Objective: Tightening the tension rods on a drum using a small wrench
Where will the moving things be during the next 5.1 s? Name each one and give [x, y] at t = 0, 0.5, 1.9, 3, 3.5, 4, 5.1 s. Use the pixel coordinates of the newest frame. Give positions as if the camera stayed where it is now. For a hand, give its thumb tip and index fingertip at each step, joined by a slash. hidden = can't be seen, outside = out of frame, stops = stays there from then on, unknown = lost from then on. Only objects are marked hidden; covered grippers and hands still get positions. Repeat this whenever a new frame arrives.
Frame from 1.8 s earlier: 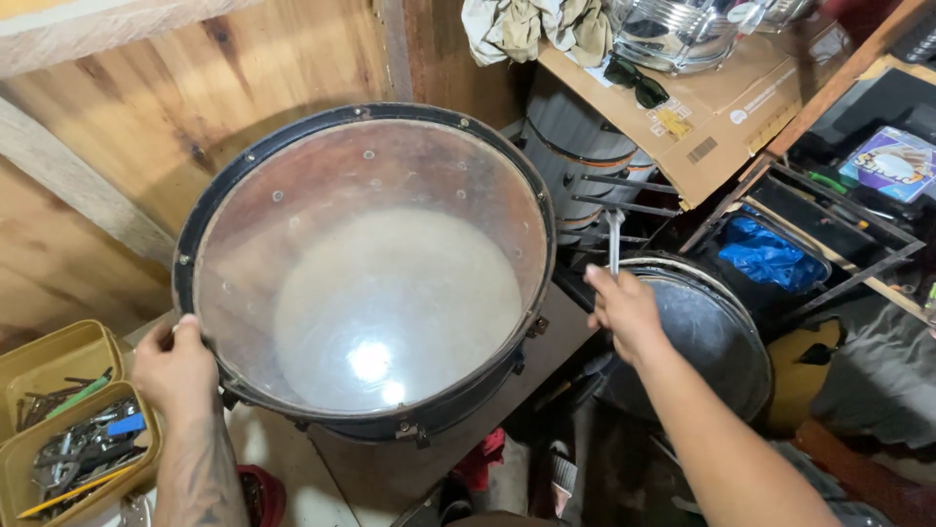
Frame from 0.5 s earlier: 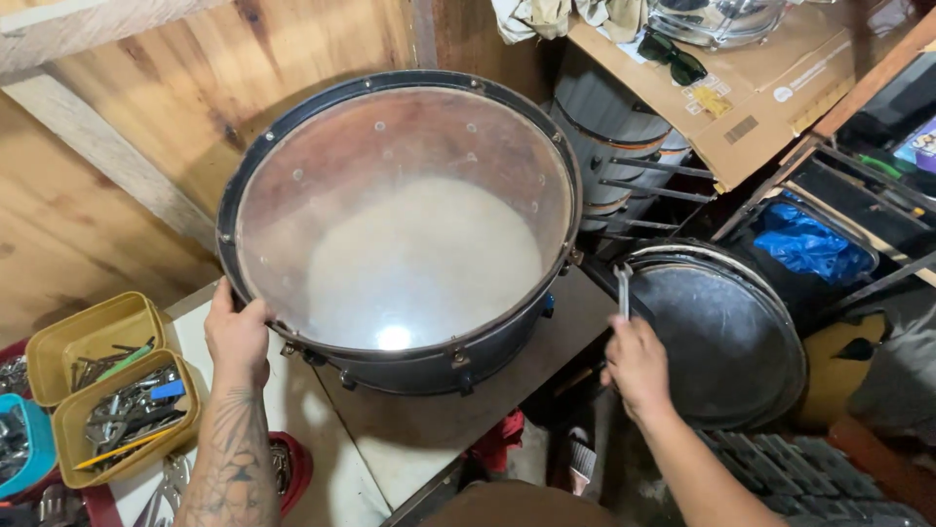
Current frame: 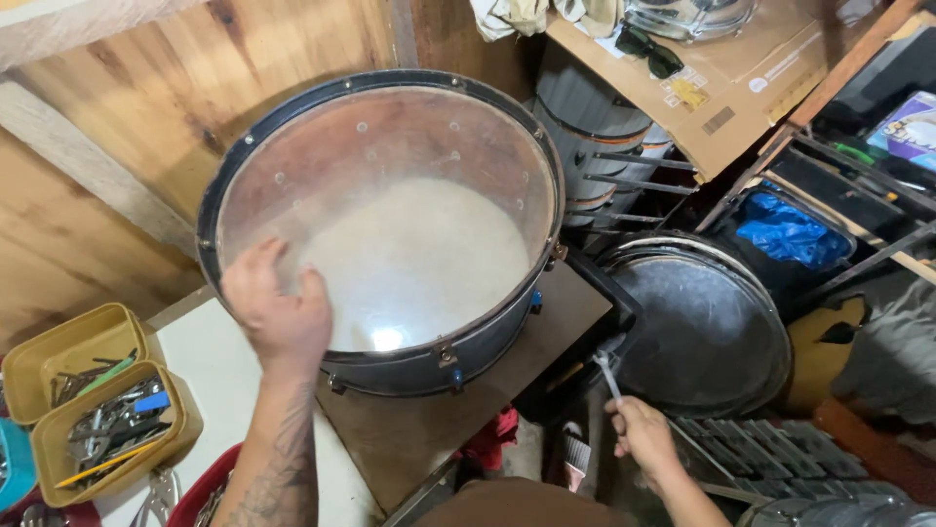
small silver wrench: [610, 382] [601, 290] [587, 255] [577, 288] [583, 272] [587, 251] [547, 287]
left hand: [301, 269]/[285, 246] [401, 289]/[393, 272] [456, 333]/[423, 312] [460, 338]/[416, 322] [459, 338]/[417, 320] [460, 338]/[418, 321] [461, 335]/[413, 342]
right hand: [623, 401]/[607, 410] [620, 305]/[613, 307] [595, 255]/[594, 258] [577, 303]/[557, 309] [594, 278]/[586, 290] [603, 251]/[611, 256] [540, 302]/[525, 322]

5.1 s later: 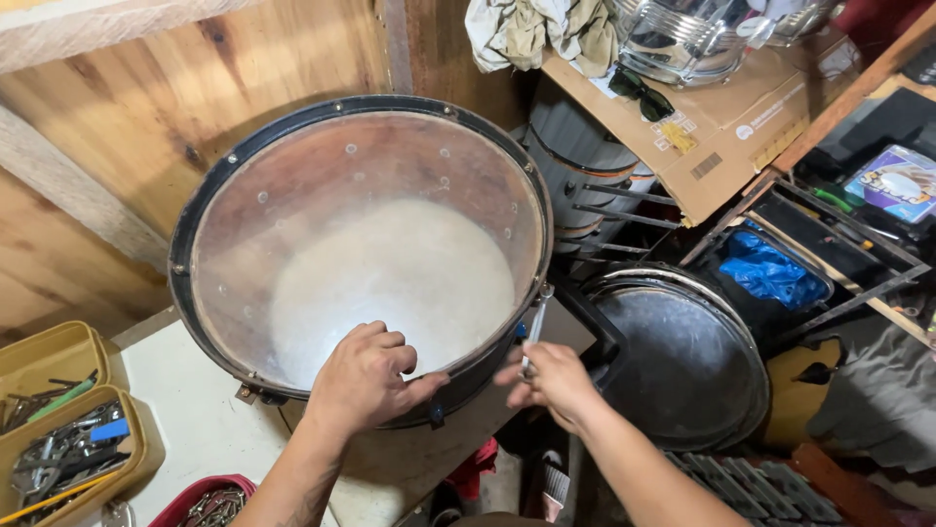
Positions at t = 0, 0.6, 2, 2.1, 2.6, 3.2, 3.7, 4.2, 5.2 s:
small silver wrench: [535, 326] [559, 321] [578, 294] [573, 308] [534, 325] [551, 326] [579, 301] [579, 281] [530, 318]
right hand: [528, 341]/[512, 361] [561, 343]/[546, 346] [598, 298]/[596, 310] [590, 322]/[582, 339] [528, 341]/[513, 356] [547, 354]/[535, 364] [600, 314]/[597, 314] [596, 276]/[596, 275] [518, 335]/[507, 352]

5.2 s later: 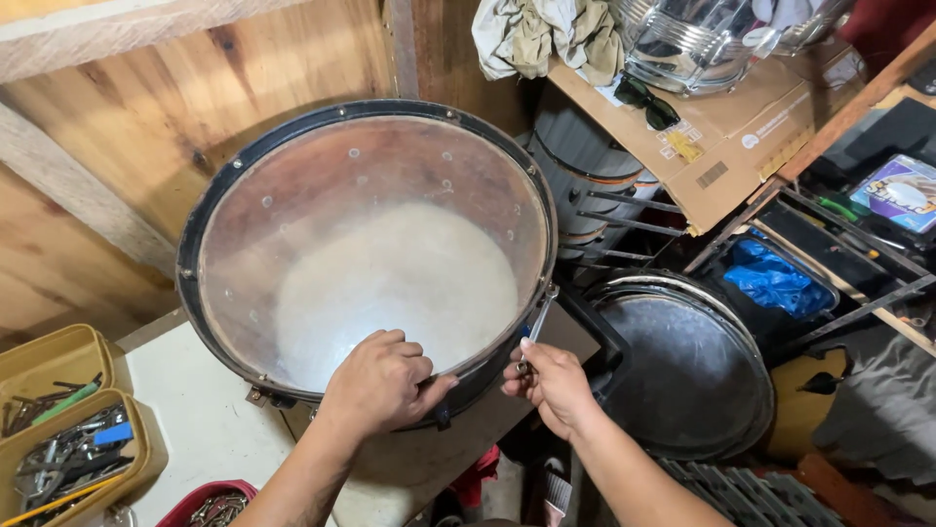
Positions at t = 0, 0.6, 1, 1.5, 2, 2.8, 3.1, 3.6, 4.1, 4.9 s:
black drum with clear head: [367, 259] [368, 258] [371, 255] [374, 254] [375, 253] [369, 256] [368, 260] [372, 265] [373, 265] [347, 292]
small silver wrench: [537, 325] [566, 324] [578, 318] [585, 296] [582, 281] [562, 326] [537, 322] [590, 277] [517, 275] [390, 474]
left hand: [454, 379]/[413, 388] [454, 380]/[406, 389] [455, 380]/[405, 388] [457, 378]/[407, 386] [455, 378]/[406, 387] [457, 378]/[415, 390] [452, 374]/[419, 385] [446, 362]/[411, 371] [390, 338]/[376, 347] [192, 302]/[167, 301]
right hand: [524, 341]/[513, 359] [566, 351]/[554, 361] [593, 345]/[582, 358] [607, 302]/[603, 307] [601, 278]/[600, 279] [561, 350]/[561, 369] [526, 343]/[516, 356] [577, 314]/[560, 316] [539, 306]/[532, 301] [445, 470]/[441, 475]

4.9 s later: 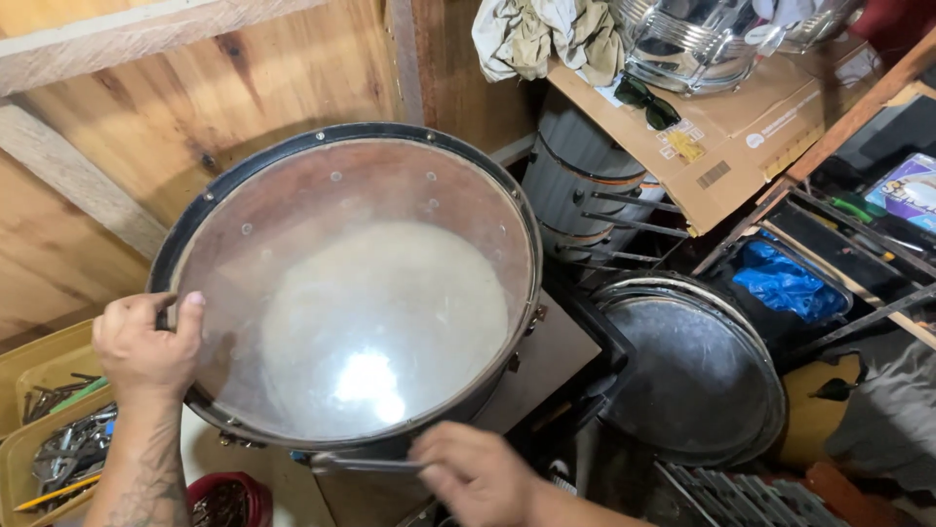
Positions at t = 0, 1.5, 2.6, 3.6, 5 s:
black drum with clear head: [347, 290] [346, 290] [363, 257] stops
small silver wrench: [377, 465] [576, 310] [565, 342] [545, 346] [571, 307]
left hand: [197, 298]/[173, 296] [233, 321]/[213, 323] [447, 372]/[422, 387] stops
right hand: [430, 463]/[428, 469] [598, 303]/[602, 316] [584, 366]/[578, 383] [543, 376]/[532, 387] [595, 306]/[593, 312]

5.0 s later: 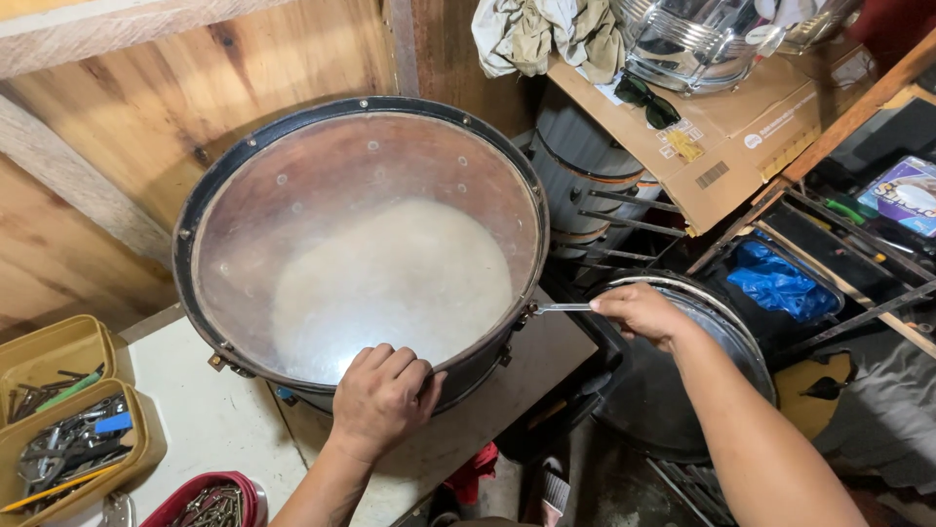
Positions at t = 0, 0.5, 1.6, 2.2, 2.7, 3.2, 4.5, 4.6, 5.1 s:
small silver wrench: [567, 307] [565, 296] [541, 349] [527, 354] [549, 343] [563, 330] [570, 310] [568, 310] [535, 350]
right hand: [591, 307]/[589, 313] [584, 288]/[582, 290] [544, 379]/[538, 396] [513, 382]/[503, 396] [571, 365]/[561, 376] [586, 348]/[577, 362] [594, 305]/[596, 308] [596, 307]/[599, 312] [530, 381]/[524, 399]

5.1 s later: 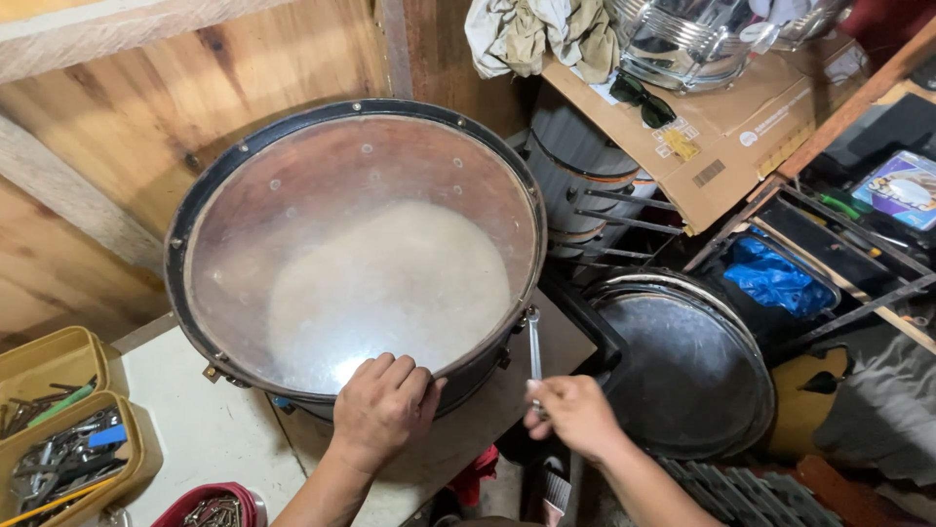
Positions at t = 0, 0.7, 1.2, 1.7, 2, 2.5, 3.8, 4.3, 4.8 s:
small silver wrench: [535, 351] [547, 348] [561, 331] [562, 337] [529, 351] [515, 356] [561, 335] [566, 311] [561, 329]
right hand: [531, 383]/[525, 401] [560, 377]/[550, 389] [583, 348]/[577, 359] [582, 354]/[581, 379] [518, 381]/[515, 399] [493, 380]/[482, 396] [588, 357]/[576, 365] [592, 311]/[590, 318] [591, 345]/[588, 360]

